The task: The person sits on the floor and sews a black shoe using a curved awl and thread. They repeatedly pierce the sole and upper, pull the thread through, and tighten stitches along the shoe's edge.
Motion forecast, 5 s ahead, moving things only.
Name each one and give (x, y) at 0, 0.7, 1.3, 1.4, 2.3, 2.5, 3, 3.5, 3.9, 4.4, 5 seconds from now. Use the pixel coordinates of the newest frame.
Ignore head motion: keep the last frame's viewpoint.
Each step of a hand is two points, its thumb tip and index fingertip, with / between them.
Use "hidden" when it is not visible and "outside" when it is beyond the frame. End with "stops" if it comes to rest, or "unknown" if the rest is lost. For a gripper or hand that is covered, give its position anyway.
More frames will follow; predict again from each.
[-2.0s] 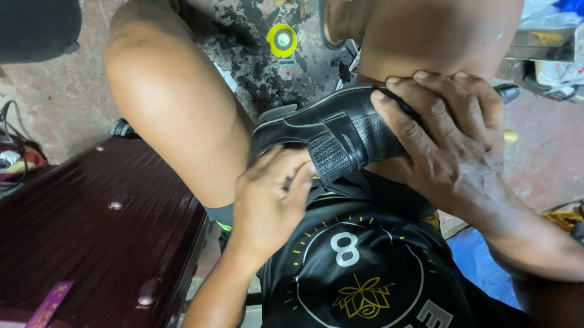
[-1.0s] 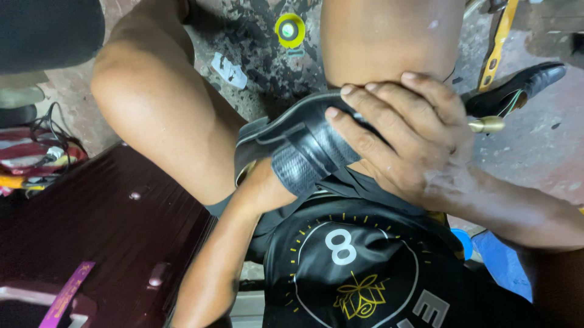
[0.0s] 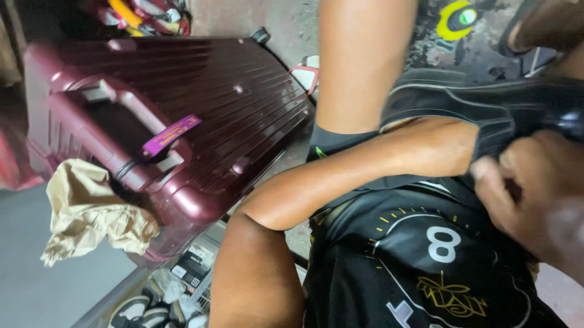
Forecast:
black leather shoe: (506, 111) (498, 108) (526, 128) (521, 127) (490, 135) (490, 131) (498, 137) (490, 133) (485, 132) (496, 131) (495, 129)
left hand: (468, 161)/(476, 155) (481, 156)/(486, 153) (450, 157)/(459, 145) (440, 158)/(446, 147) (444, 155)/(454, 142) (445, 153)/(454, 140) (445, 143)/(451, 132) (446, 141)/(452, 132) (447, 143)/(451, 134) (453, 144)/(459, 137) (454, 143)/(458, 137)
right hand: (463, 162)/(495, 164) (455, 186)/(497, 169) (466, 189)/(487, 176) (469, 192)/(489, 175) outside outside outside outside outside outside outside

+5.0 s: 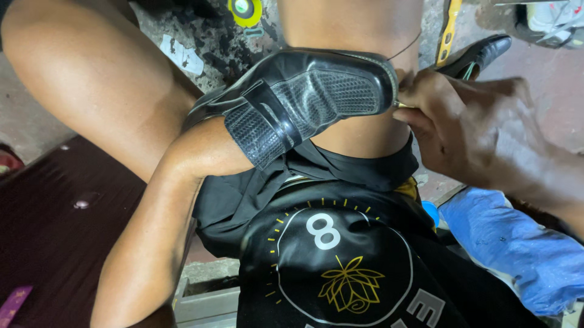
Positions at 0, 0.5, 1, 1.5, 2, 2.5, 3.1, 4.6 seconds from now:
black leather shoe: (292, 98) (295, 101) (285, 105) (276, 108) (279, 104) (270, 114) (321, 94) (356, 38)
brass-handled sewing awl: (401, 105) (406, 106) (405, 101) (408, 99) (407, 87) (461, 80) (469, 113) outside
black thread: (405, 48) (407, 48) (385, 53) (376, 55) (399, 42) (400, 86) (431, 92) (563, 78)
left hand: (270, 132)/(275, 121) (268, 139)/(273, 130) (260, 143)/(265, 136) (252, 150)/(256, 144) (249, 149)/(254, 144) (236, 155)/(244, 151) (419, 134)/(440, 100) (477, 99)/outside
right hand: (404, 110)/(417, 95) (404, 108)/(419, 95) (396, 108)/(415, 95) (394, 116)/(423, 89) (388, 105)/(434, 90) (421, 82)/(467, 73) (428, 118)/(468, 108) outside/(577, 98)

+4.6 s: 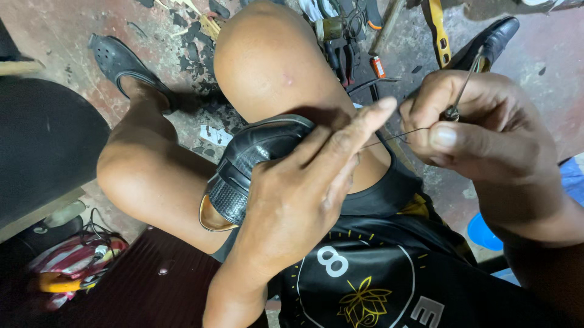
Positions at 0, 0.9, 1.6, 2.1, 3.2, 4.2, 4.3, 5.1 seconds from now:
black leather shoe: (246, 162) (241, 166) (236, 149) (260, 158) (264, 153) (265, 149) (264, 149) (256, 166)
brass-handled sewing awl: (452, 111) hidden (393, 132) (345, 120) (351, 112) (357, 106) (352, 110) (364, 141)
black thread: (394, 138) (354, 162) (339, 131) hidden hidden (178, 232) stops
left hand: (356, 159)/(374, 106) (361, 164)/(351, 96) (294, 192)/(272, 171) (271, 230)/(235, 226) (175, 248)/(168, 264) (246, 207)/(233, 223) (242, 205)/(227, 229) (226, 209)/(225, 217)

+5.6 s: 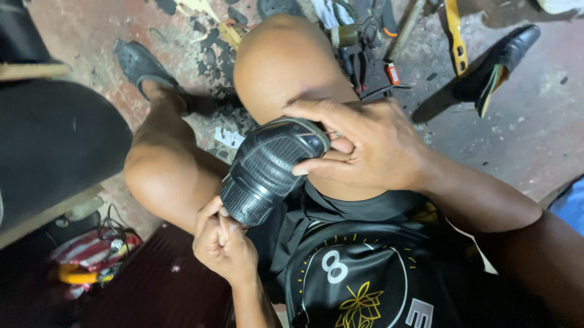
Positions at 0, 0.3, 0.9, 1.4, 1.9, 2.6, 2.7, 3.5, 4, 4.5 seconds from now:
black leather shoe: (270, 169) (271, 167) (272, 168) (276, 163) (283, 159) (281, 160) (280, 160) (272, 159) (273, 164) (310, 153)
brass-handled sewing awl: (336, 135) (337, 132) (340, 127) hidden hidden hidden hidden (346, 126) (345, 122) (366, 108)
black thread: (196, 223) (194, 218) (196, 225) (202, 236) (201, 221) (198, 221) (198, 222) (183, 230) (197, 212) (215, 217)
left hand: (230, 211)/(232, 235) (243, 226)/(231, 217) (259, 217)/(249, 231) (214, 182)/(266, 147) (223, 195)/(265, 150) (221, 186)/(274, 143) (221, 184)/(273, 143) (251, 218)/(241, 232) (202, 238)/(193, 232) (343, 149)/(297, 103)
right hand: (303, 173)/(291, 110) (299, 170)/(289, 109) (301, 149)/(298, 113) (311, 135)/(304, 110) (327, 149)/(321, 111) (317, 161)/(314, 120) (317, 165)/(315, 122) (310, 137)/(310, 103) (321, 147)/(307, 106) (343, 125)/(324, 105)

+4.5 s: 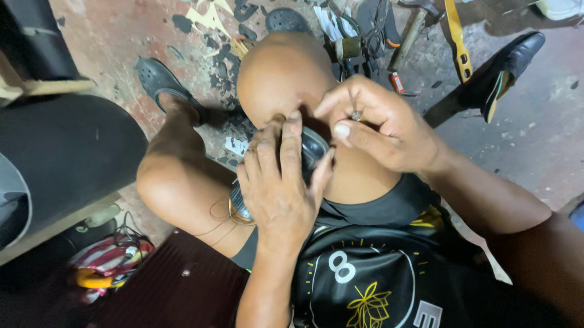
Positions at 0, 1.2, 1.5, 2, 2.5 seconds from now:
black leather shoe: (306, 157) (238, 227) (230, 227) (216, 235) (204, 242)
brass-handled sewing awl: (356, 115) (279, 183) (266, 204) (258, 225) (279, 230)
black thread: (219, 214) (240, 200) (208, 211) (197, 223) (195, 223)
left hand: (338, 153)/(292, 111) (207, 244)/(230, 160) (204, 247)/(222, 163) (199, 272)/(210, 171) (205, 291)/(198, 184)
right hand: (336, 131)/(318, 113) (289, 202)/(275, 194) (270, 209)/(251, 203) (242, 224)/(225, 218) (258, 224)/(225, 219)

